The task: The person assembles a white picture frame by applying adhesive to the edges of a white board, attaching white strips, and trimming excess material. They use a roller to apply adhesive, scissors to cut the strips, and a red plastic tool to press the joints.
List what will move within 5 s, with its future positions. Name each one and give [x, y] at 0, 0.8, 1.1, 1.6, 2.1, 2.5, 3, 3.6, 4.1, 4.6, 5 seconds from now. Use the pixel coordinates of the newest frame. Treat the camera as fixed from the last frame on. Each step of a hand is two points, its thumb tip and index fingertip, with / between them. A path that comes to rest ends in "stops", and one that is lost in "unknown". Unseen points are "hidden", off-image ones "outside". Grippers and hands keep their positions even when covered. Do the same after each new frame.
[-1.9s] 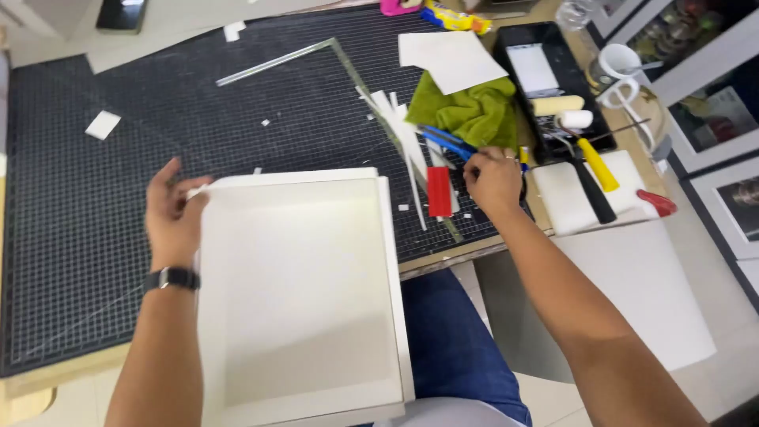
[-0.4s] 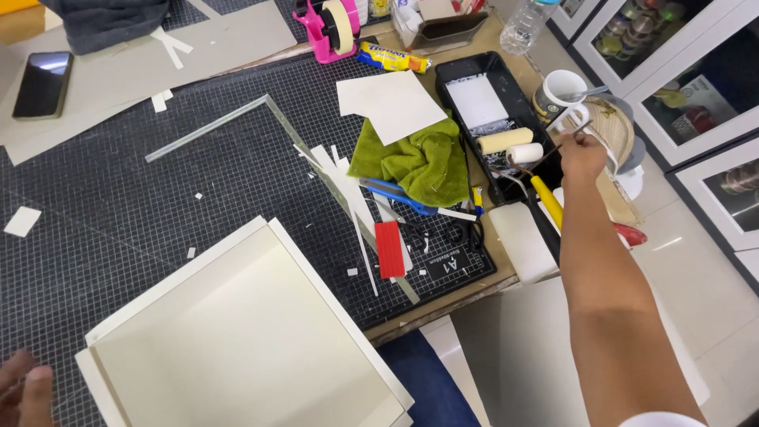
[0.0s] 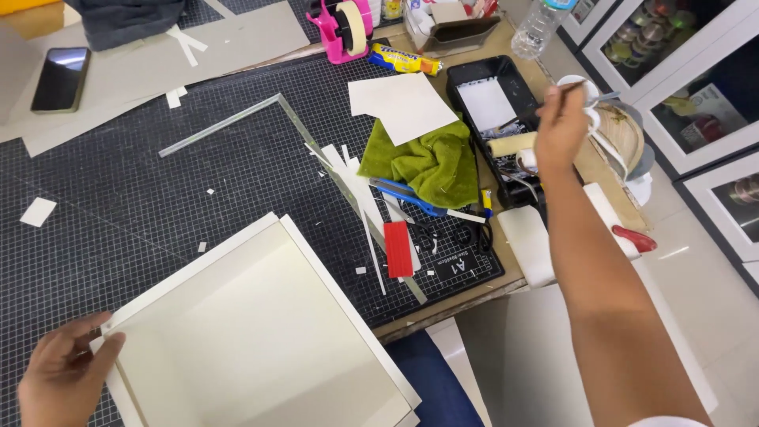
white box frame: [255, 344] [262, 350] [278, 356] [291, 362] [293, 364] [288, 366] [277, 379] [289, 370] [290, 370] [275, 378] [244, 368]
thin brown glue applicator stick: [540, 107] [558, 106] [559, 115] [166, 323] outside outside outside outside [387, 370] [652, 222] [624, 208]
left hand: [121, 341]/[107, 319] [114, 339]/[108, 328] [114, 331]/[111, 327] [87, 330]/[110, 323] [124, 345]/[114, 326] [123, 347]/[115, 326] [104, 359]/[102, 348] [110, 350]/[114, 280] [122, 331]/[154, 281] [200, 306]/[177, 224] [300, 214]/[270, 262]
right hand: [558, 88]/[554, 95] [552, 100]/[549, 107] [558, 99]/[565, 108] [258, 261]/[250, 265] [118, 347]/[109, 348] [106, 354]/[100, 355] [214, 332]/[204, 332] [348, 324]/[339, 316] [453, 276]/[446, 264] [653, 193]/[646, 197] [598, 186]/[598, 203]

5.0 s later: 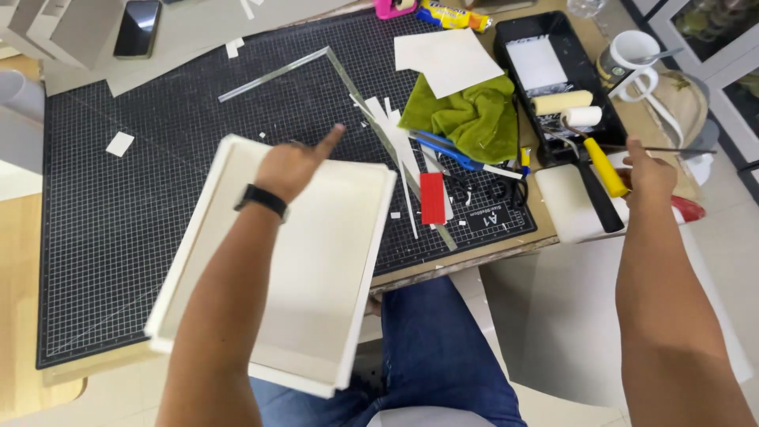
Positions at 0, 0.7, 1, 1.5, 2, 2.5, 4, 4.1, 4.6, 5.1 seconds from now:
white box frame: [282, 261] [262, 276] [262, 276] [268, 277] [265, 277] [264, 274] [195, 241] [150, 244] [102, 318] [122, 326]
thin brown glue applicator stick: [658, 149] [601, 145] stops
red plastic squeegee: [433, 198] [430, 192] [434, 187] [344, 177] [388, 212] [391, 291] [507, 234] stops
black-handled scissors: [487, 184] [487, 184] [487, 184] [487, 184] [487, 184] [487, 184] [467, 168] [470, 171] [475, 165] [398, 295]
left hand: [337, 132]/[308, 177] [314, 220]/[319, 202] [369, 205]/[310, 183] [368, 216]/[318, 197] [366, 216]/[319, 197] [383, 242]/[333, 209] [248, 206]/[245, 178] [170, 212]/[160, 181] [201, 255]/[184, 224] [247, 272]/[242, 232]
right hand: [637, 140]/[635, 159] [423, 193]/[445, 177] [436, 192]/[438, 178] [353, 181]/[341, 162] [384, 222]/[372, 202] [400, 290]/[381, 269] [456, 175]/[463, 168] [454, 173]/[462, 164] [473, 171]/[483, 164] [380, 359]/[381, 349]

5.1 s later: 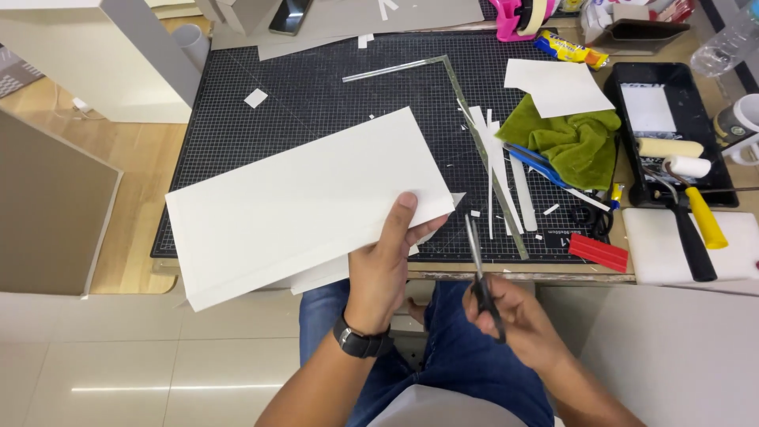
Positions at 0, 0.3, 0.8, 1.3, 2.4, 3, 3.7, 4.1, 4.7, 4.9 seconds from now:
white box frame: [311, 211] [313, 221] [313, 227] [313, 230] [311, 203] [312, 194] [309, 188] [308, 193] [340, 199] [335, 209]
black-handled scissors: [480, 282] [471, 281] [474, 287] [478, 292] [485, 213] [478, 214] [450, 90] [454, 99] [453, 277] [361, 355]
left hand: [411, 198]/[401, 172] [414, 214]/[402, 182] [416, 223]/[408, 192] [417, 225]/[407, 193] [401, 180]/[390, 160] [401, 172]/[379, 147] [408, 166]/[385, 134] [415, 260]/[401, 212] [261, 274]/[236, 245] [283, 299]/[271, 271]
right hand: [479, 316]/[474, 313] [467, 313]/[464, 315] [471, 317]/[471, 326] [472, 321]/[473, 331] [452, 207]/[501, 190] [443, 176]/[485, 177] [411, 134]/[438, 95] [418, 145]/[443, 99] [459, 304]/[450, 273] [381, 380]/[392, 365]

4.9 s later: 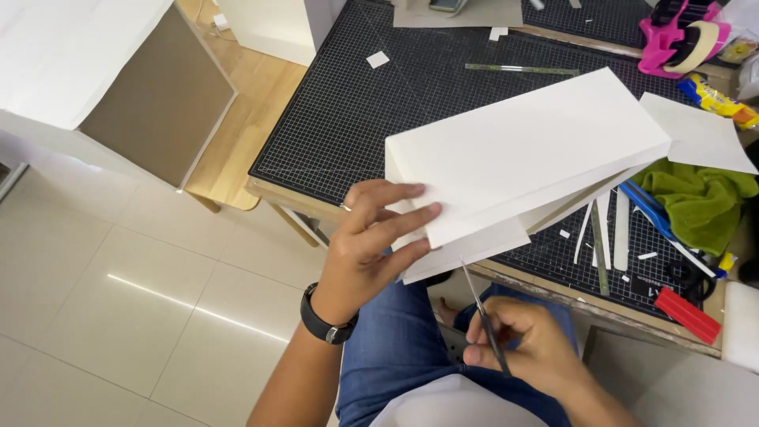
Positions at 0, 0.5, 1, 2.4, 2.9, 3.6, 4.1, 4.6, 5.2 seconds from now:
black-handled scissors: [484, 318] [468, 320] [472, 322] [489, 322] [477, 317] [472, 317] [474, 320] [474, 318] [561, 260]
left hand: [431, 241]/[434, 211] [434, 268]/[434, 234] [435, 270]/[438, 238] [457, 249]/[449, 218] [445, 271]/[440, 229] [441, 270]/[442, 238] [442, 273]/[443, 242] [440, 273]/[441, 242] [426, 264]/[439, 262]
right hand: [465, 353]/[476, 343] [449, 363]/[471, 366] [458, 365]/[477, 370] [477, 364]/[490, 360] [466, 359]/[477, 355] [463, 363]/[478, 362] [463, 364]/[486, 365] [464, 362]/[493, 363] [516, 309]/[529, 288]

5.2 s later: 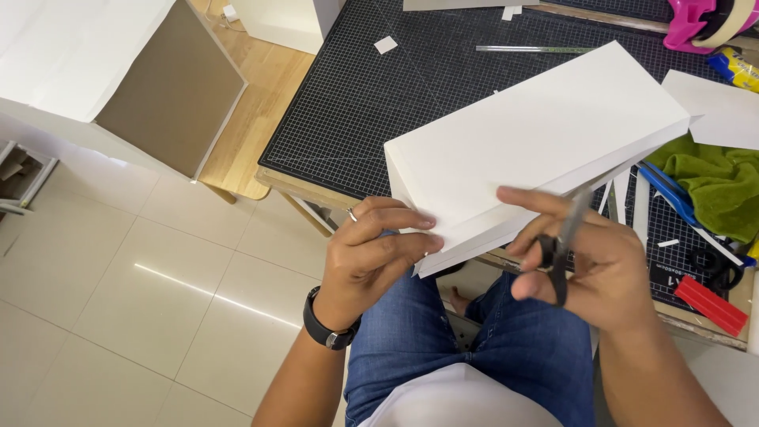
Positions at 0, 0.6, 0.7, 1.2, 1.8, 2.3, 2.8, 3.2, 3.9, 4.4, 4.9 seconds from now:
white box frame: [531, 154] [497, 146] [483, 152] [446, 201] [452, 187] [455, 187] [444, 190] [446, 190] [460, 178] [464, 174] [467, 173]
black-handled scissors: [563, 243] outside [732, 208] [667, 254] [661, 247] [664, 255] stops
left hand: [423, 246]/[436, 245] [385, 150]/[376, 131] [377, 99]/[375, 93] [488, 128]/[493, 114] [429, 60]/[436, 54] [526, 145]/[535, 112] [581, 211]/[598, 173] [595, 183]/[604, 151] [596, 183]/[611, 152] stops
right hand: [515, 293]/[530, 271] [687, 202]/[698, 221] [682, 210]/[711, 249] [642, 266]/[660, 273] [655, 260]/[654, 251] [548, 218]/[569, 204] [567, 243]/[568, 232] outside outside outside outside

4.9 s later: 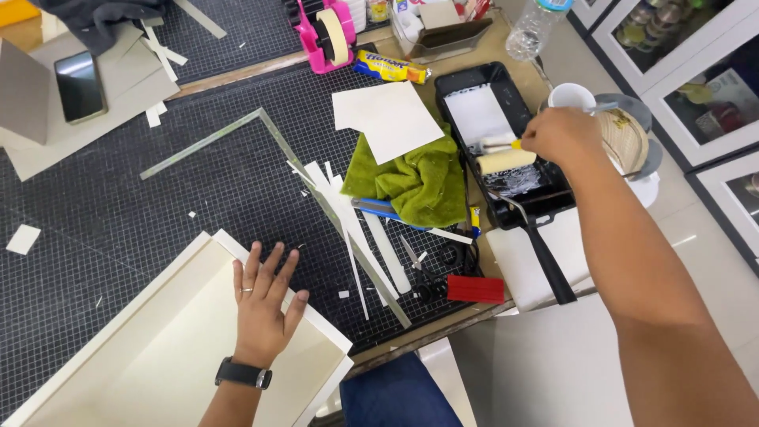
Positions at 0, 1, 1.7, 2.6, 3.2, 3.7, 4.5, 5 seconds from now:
white box frame: [190, 356] [187, 364] [198, 396] [227, 386] [222, 389] [222, 391] [209, 408] [210, 395]
yellow-handled small roller: [515, 145] [551, 195] [438, 260] [255, 273] [291, 298] [234, 275] [325, 338] [346, 338]
left hand: [304, 293]/[295, 258] [303, 294]/[295, 260] [287, 279]/[267, 241] [147, 207]/[207, 213] [124, 214]/[195, 215] [119, 218]/[194, 211] [249, 234]/[259, 223] [258, 316]/[296, 245]
right hand: [526, 135]/[524, 142] [557, 191]/[562, 191] [464, 282]/[463, 251] [267, 284]/[267, 268] [306, 307]/[305, 287] [251, 292]/[247, 269] [347, 359]/[338, 332] [369, 362]/[358, 331]

